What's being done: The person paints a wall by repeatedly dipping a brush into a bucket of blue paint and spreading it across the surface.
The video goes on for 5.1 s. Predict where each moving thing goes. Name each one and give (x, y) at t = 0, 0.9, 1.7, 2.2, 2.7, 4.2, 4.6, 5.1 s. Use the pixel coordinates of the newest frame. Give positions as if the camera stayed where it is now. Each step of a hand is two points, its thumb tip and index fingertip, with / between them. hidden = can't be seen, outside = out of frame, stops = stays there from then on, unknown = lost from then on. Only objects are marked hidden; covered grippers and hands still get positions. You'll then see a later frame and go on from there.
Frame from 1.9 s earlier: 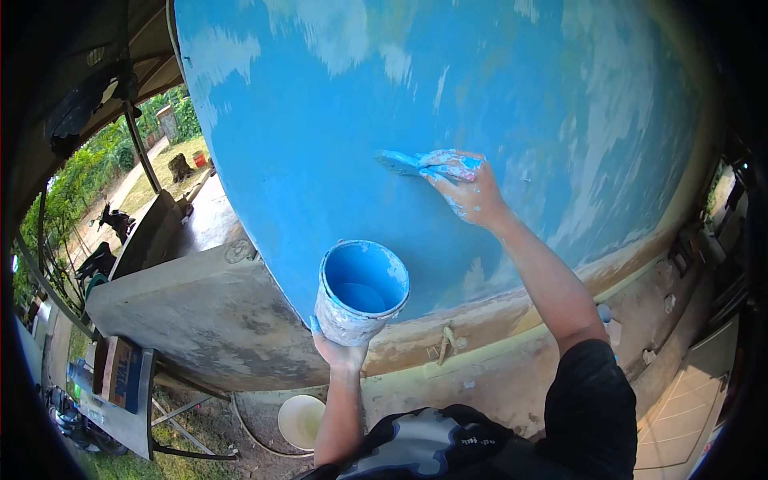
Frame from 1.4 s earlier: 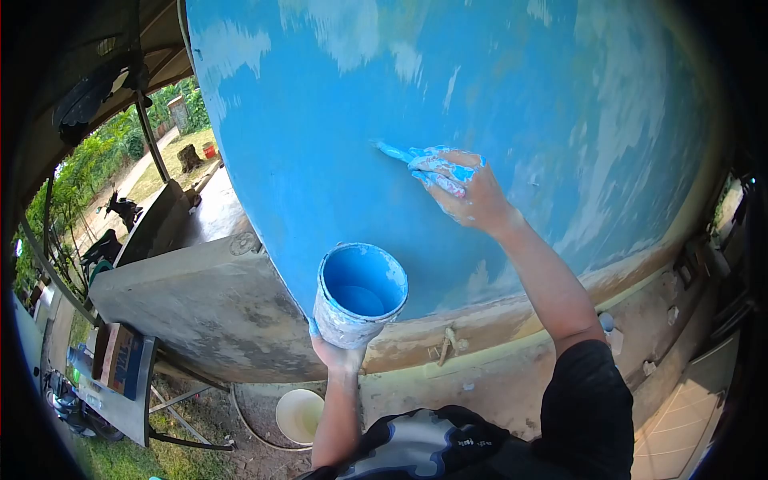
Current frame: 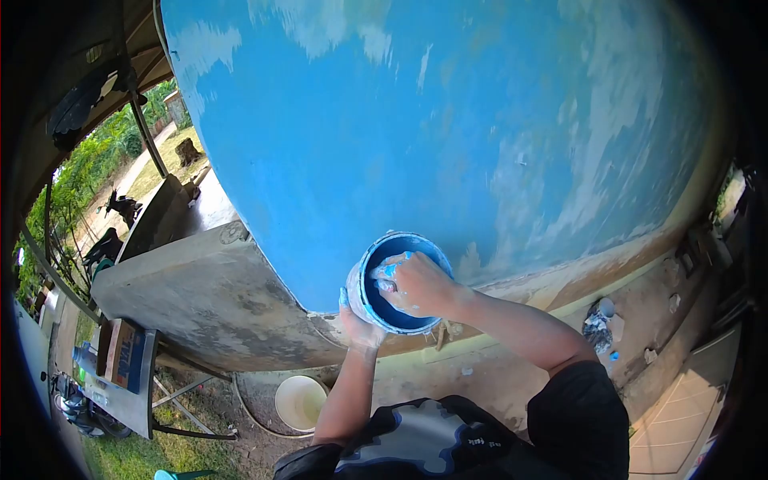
small paint-stained bucket of blue paint: (396, 284) (490, 272) (492, 269) (493, 263) (489, 263) (559, 229) (533, 243) (534, 245)
paintbrush coated in blue paint: (384, 278) (507, 260) (529, 246) (529, 249) (522, 248) (630, 160) (598, 215) (602, 178)
left hand: (339, 287)/(367, 267) (443, 271)/(467, 256) (434, 267)/(469, 249) (443, 267)/(471, 252) (443, 271)/(470, 257) (528, 233)/(543, 221) (508, 253)/(520, 238) (505, 252)/(520, 238)
right hand: (381, 290)/(385, 283) (500, 272)/(513, 270) (538, 268)/(537, 255) (534, 269)/(538, 257) (539, 284)/(528, 275) (632, 166)/(635, 163) (604, 217)/(605, 218) (609, 187)/(610, 190)

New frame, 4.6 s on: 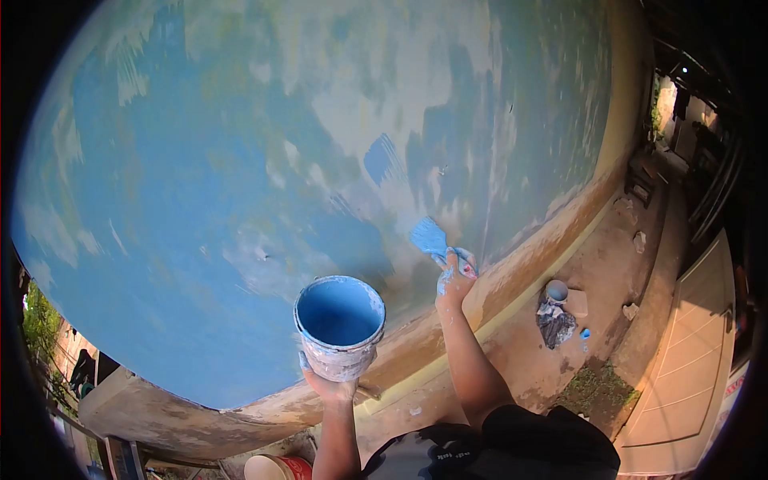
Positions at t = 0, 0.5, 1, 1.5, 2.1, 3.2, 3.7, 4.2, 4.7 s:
small paint-stained bucket of blue paint: (340, 326) (337, 331) (331, 332) (326, 334) (310, 346) (293, 346) (279, 361) (285, 349) (284, 343)
paintbrush coated in blue paint: (439, 248) (412, 205) (401, 188) (447, 252) (420, 275) (255, 338) (276, 361) (275, 347) (242, 263)
right hand: (449, 247)/(452, 248) (426, 214)/(431, 215) (417, 191)/(420, 193) (454, 247)/(455, 251) (425, 274)/(427, 278) (256, 322)/(265, 314) (278, 374)/(285, 357) (291, 362)/(280, 353) (254, 268)/(249, 257)

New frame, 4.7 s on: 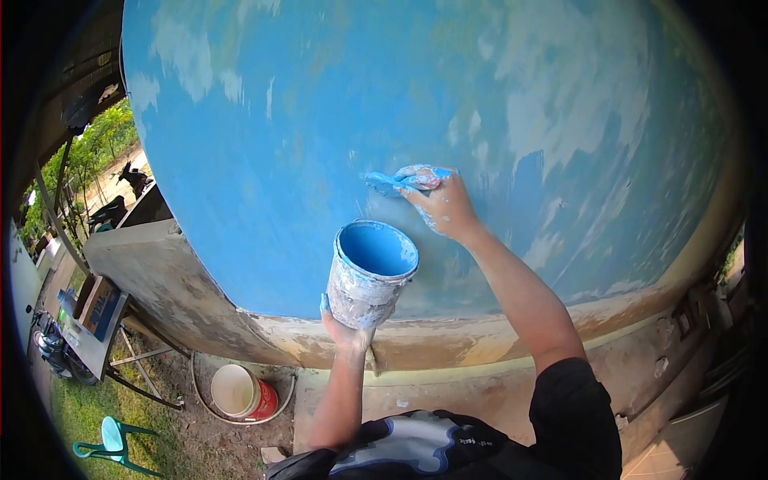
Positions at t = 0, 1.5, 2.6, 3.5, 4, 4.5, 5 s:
small paint-stained bucket of blue paint: (371, 272) (348, 290) (314, 295) (306, 302) (321, 308) stops
paintbrush coated in blue paint: (396, 182) (432, 224) (377, 216) (368, 216) (398, 244) (404, 254) (399, 272)
left hand: (327, 295)/(352, 271) (303, 313)/(324, 292) (276, 320)/(297, 296) (269, 321)/(294, 303) (280, 321)/(304, 305) unknown
right hand: (405, 192)/(405, 181) (446, 235)/(447, 227) (385, 236)/(377, 229) (367, 256)/(360, 240) (400, 271)/(392, 253) (409, 285)/(402, 272) (398, 303)/(392, 290)

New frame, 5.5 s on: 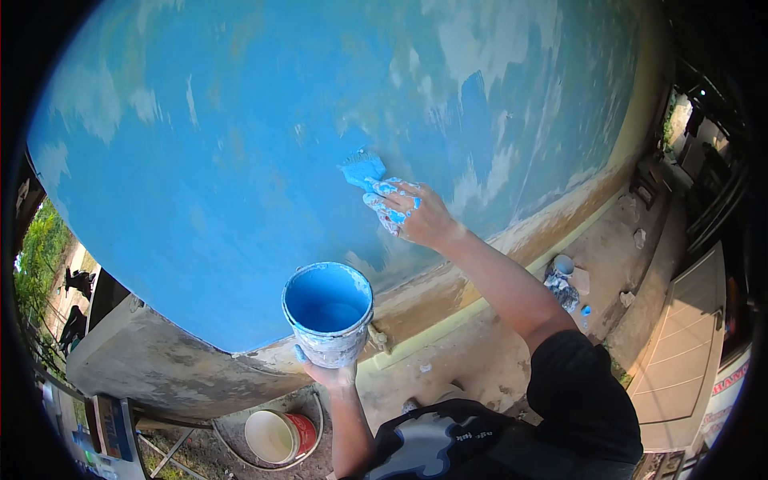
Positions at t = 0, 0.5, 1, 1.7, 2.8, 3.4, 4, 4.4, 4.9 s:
small paint-stained bucket of blue paint: (328, 312) (320, 314) (332, 303) (325, 296) (314, 285) (314, 288) (307, 298) (303, 306) (311, 298)
paintbrush coated in blue paint: (370, 181) (395, 250) (388, 154) (395, 187) (347, 125) (375, 60) (340, 70) (345, 150) (349, 79)
left hand: (295, 347)/(310, 318) (289, 350)/(304, 320) (296, 337)/(311, 309) (298, 336)/(309, 304) (293, 334)/(300, 295) (293, 335)/(300, 295) (291, 350)/(294, 308) (289, 356)/(291, 314) (291, 348)/(297, 304)
right hand: (386, 215)/(373, 201) (409, 269)/(399, 259) (405, 189)/(388, 175) (406, 219)/(393, 202) (362, 129)/(357, 124) (393, 94)/(380, 79) (349, 119)/(341, 99) (365, 164)/(352, 154) (369, 92)/(358, 85)

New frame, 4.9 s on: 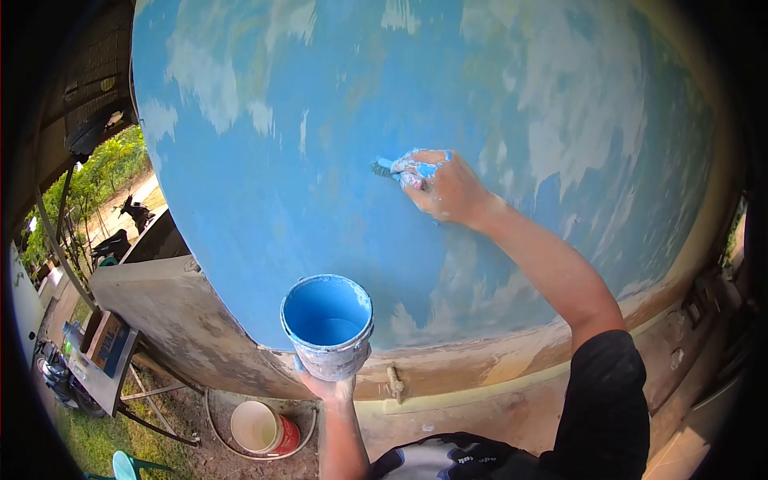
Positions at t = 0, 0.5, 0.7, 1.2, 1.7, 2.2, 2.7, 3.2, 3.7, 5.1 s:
small paint-stained bucket of blue paint: (328, 325) (323, 327) (324, 329) (327, 333) (320, 337) (323, 344) (356, 332) (351, 324) (420, 340) (466, 349)
paintbrush coated in blue paint: (395, 172) (405, 271) (427, 158) (406, 313) (380, 228) (446, 294) (459, 313) (447, 230) (499, 296) (465, 333)
right hand: (408, 185)/(401, 178) (417, 293)/(410, 280) (439, 180)/(429, 162) (410, 331)/(402, 322) (382, 263)/(380, 246) (442, 305)/(444, 304) (459, 322)/(462, 321) (462, 246)/(464, 237) (516, 302)/(518, 289) (451, 345)/(471, 342)

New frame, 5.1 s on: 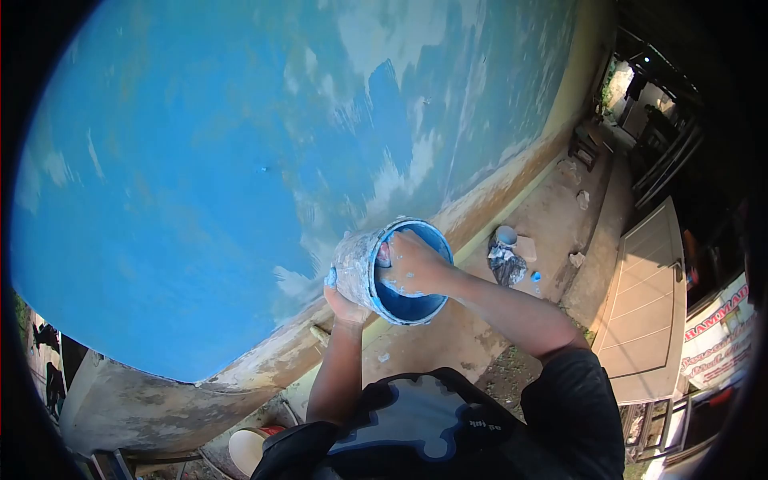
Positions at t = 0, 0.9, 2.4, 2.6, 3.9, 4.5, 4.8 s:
small paint-stained bucket of blue paint: (391, 271) (379, 247) (450, 240) (448, 241) (424, 235) (414, 229) (414, 233)
paintbrush coated in blue paint: (384, 257) (391, 253) (446, 229) (442, 242) (448, 232) (455, 211) (457, 199)
left hand: (329, 265)/(349, 239) (322, 260)/(340, 233) (392, 240)/(422, 221) (391, 243)/(423, 224) (365, 244)/(407, 219) (353, 244)/(383, 221) (350, 245)/(381, 221)
right hand: (377, 277)/(395, 263) (400, 260)/(406, 255) (441, 241)/(441, 226) (444, 266)/(438, 247) (465, 254)/(461, 236) (455, 239)/(453, 222) (450, 214)/(454, 200)

